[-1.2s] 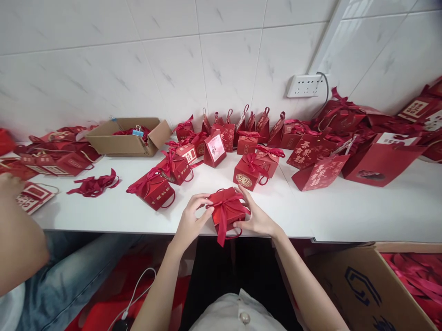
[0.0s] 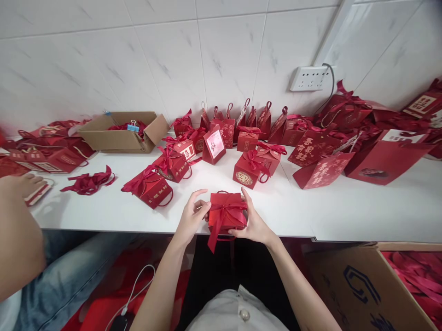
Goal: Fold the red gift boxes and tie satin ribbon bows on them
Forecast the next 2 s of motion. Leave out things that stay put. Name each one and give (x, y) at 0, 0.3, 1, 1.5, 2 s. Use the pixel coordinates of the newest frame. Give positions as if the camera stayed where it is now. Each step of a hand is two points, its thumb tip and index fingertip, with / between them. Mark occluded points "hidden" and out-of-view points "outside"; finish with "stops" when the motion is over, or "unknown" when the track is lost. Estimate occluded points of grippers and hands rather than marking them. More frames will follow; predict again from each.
red gift box with satin bow: (226, 213) (225, 214) (226, 214) (235, 212) (297, 233)
left hand: (211, 202)/(208, 191) (200, 199)/(204, 209) (210, 202)/(205, 215) (223, 214)/(222, 218) (259, 211)/(250, 222)
right hand: (229, 231)/(242, 187) (246, 237)/(249, 189) (250, 196)/(250, 209) (237, 232)/(250, 185) (292, 260)/(334, 209)

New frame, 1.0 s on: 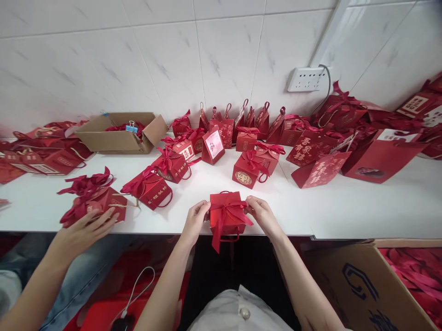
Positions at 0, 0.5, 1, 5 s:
red gift box with satin bow: (227, 214) (235, 212) (297, 233) hidden
red gift box with bow and gold emblem: (152, 189) (152, 189) (152, 189) (221, 205)
left hand: (210, 203)/(205, 215) (224, 215)/(222, 218) (259, 210)/(251, 222) (207, 186)/(211, 184)
right hand: (250, 196)/(250, 209) (237, 233)/(250, 185) (293, 259)/(333, 208) (254, 225)/(246, 225)

